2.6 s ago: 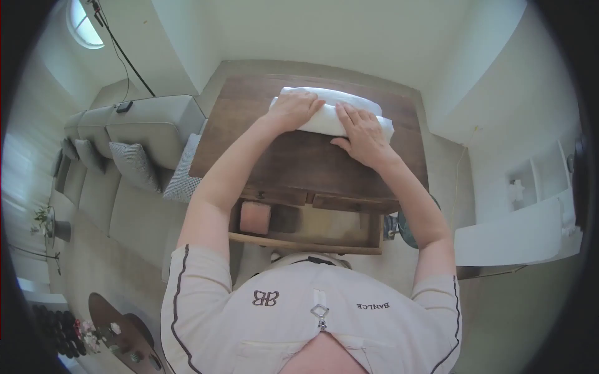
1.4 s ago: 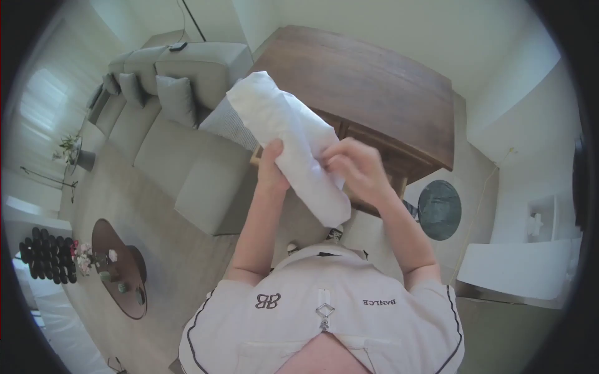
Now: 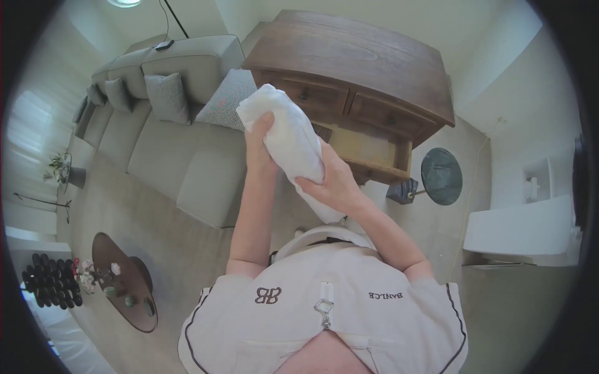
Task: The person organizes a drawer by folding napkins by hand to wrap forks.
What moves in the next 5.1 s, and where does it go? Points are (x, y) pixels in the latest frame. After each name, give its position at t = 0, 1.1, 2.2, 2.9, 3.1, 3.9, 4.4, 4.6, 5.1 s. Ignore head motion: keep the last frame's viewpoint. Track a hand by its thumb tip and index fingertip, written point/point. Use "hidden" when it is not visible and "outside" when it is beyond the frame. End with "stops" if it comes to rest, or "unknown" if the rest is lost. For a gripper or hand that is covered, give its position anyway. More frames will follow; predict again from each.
rolled white satin napkin: (292, 150) (346, 160) (285, 162) (281, 162) (280, 163) (290, 158) (300, 148) (302, 147) (311, 113)
clear plastic forks: hidden hidden hidden hidden hidden (378, 147) (361, 153) (349, 148) hidden
left hand: (270, 115)/(275, 99) (338, 135)/(345, 144) (276, 141)/(287, 152) (274, 144)/(285, 155) (274, 145)/(284, 157) (286, 143)/(287, 153) (296, 129)/(295, 138) (289, 126)/(295, 135) (292, 92)/(293, 102)
right hand: (301, 182)/(315, 138) (356, 168)/(346, 167) (362, 174)/(360, 169) (348, 179)/(343, 172) (345, 178)/(343, 170) (378, 144)/(378, 141) (359, 149)/(362, 147) (350, 146)/(344, 142) (362, 131)/(352, 115)

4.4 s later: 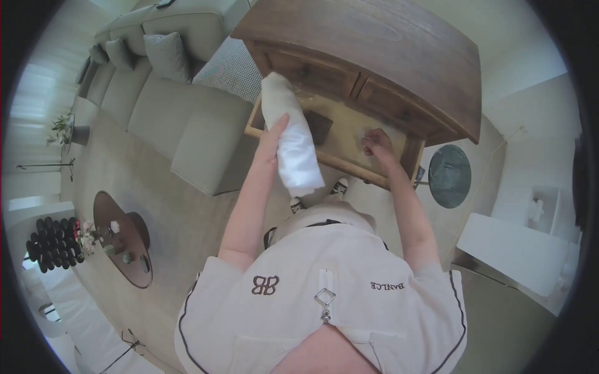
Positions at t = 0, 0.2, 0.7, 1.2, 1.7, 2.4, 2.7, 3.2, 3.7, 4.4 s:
rolled white satin napkin: (292, 136) (295, 134) (298, 111) (344, 50) (393, 43) (392, 39) (394, 41) (393, 41) (388, 42) (387, 40)
clear plastic forks: (366, 143) (350, 143) hidden hidden hidden (450, 88) (454, 80) (447, 85) (458, 83) (460, 80)
left hand: (289, 116)/(289, 120) (281, 110)/(290, 117) (278, 81)/(284, 86) (332, 22)/(317, 43) (389, 25)/(378, 2) (421, 32)/(403, 40) (418, 33)/(403, 41) (417, 34)/(402, 42) (415, 40)/(400, 45) (414, 41)/(402, 46)
right hand: (364, 138)/(367, 137) (351, 142)/(346, 134) (360, 151)/(350, 128) (385, 106)/(402, 71) (426, 70)/(424, 60) (455, 86)/(449, 78) (459, 74)/(454, 72) (451, 81)/(450, 78) (458, 78)/(457, 77) (462, 78)/(464, 78)

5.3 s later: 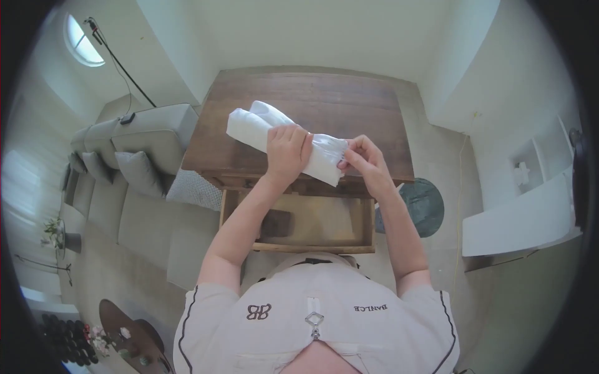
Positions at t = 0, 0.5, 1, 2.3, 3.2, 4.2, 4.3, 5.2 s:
rolled white satin napkin: (288, 142) (285, 144) (285, 144) (278, 148) (280, 144) (282, 146) stops
clear plastic forks: (343, 150) (341, 157) (328, 134) (305, 134) (302, 136) (344, 118) (343, 122) (358, 145)
left hand: (309, 132)/(303, 141) (290, 153)/(303, 137) (296, 152)/(292, 138) (292, 140)/(292, 143) (291, 138)/(291, 144) (284, 156)/(286, 138) (290, 165)/(285, 144) (322, 165)/(328, 142)
right hand: (345, 149)/(346, 154) (341, 158)/(344, 159) (339, 140)/(342, 141) (319, 128)/(319, 132) (316, 126)/(317, 132) (344, 120)/(344, 126) (342, 124)/(344, 130) (362, 139)/(354, 142)

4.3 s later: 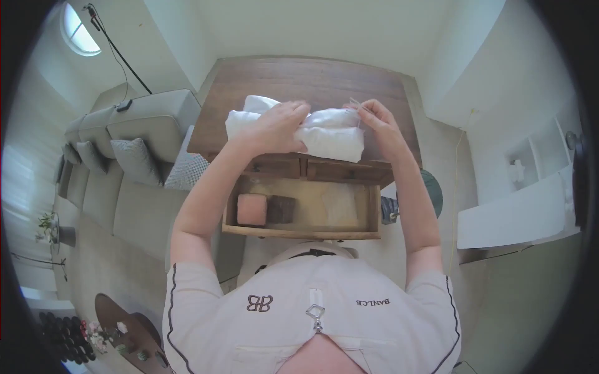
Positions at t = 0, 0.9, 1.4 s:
clear plastic forks: (359, 107) (372, 130) (374, 134)
left hand: (304, 147)/(300, 126) (335, 149)/(342, 127) (336, 148)/(351, 133)
right hand: (359, 108)/(360, 115) (376, 125)/(369, 127) (381, 131)/(377, 131)

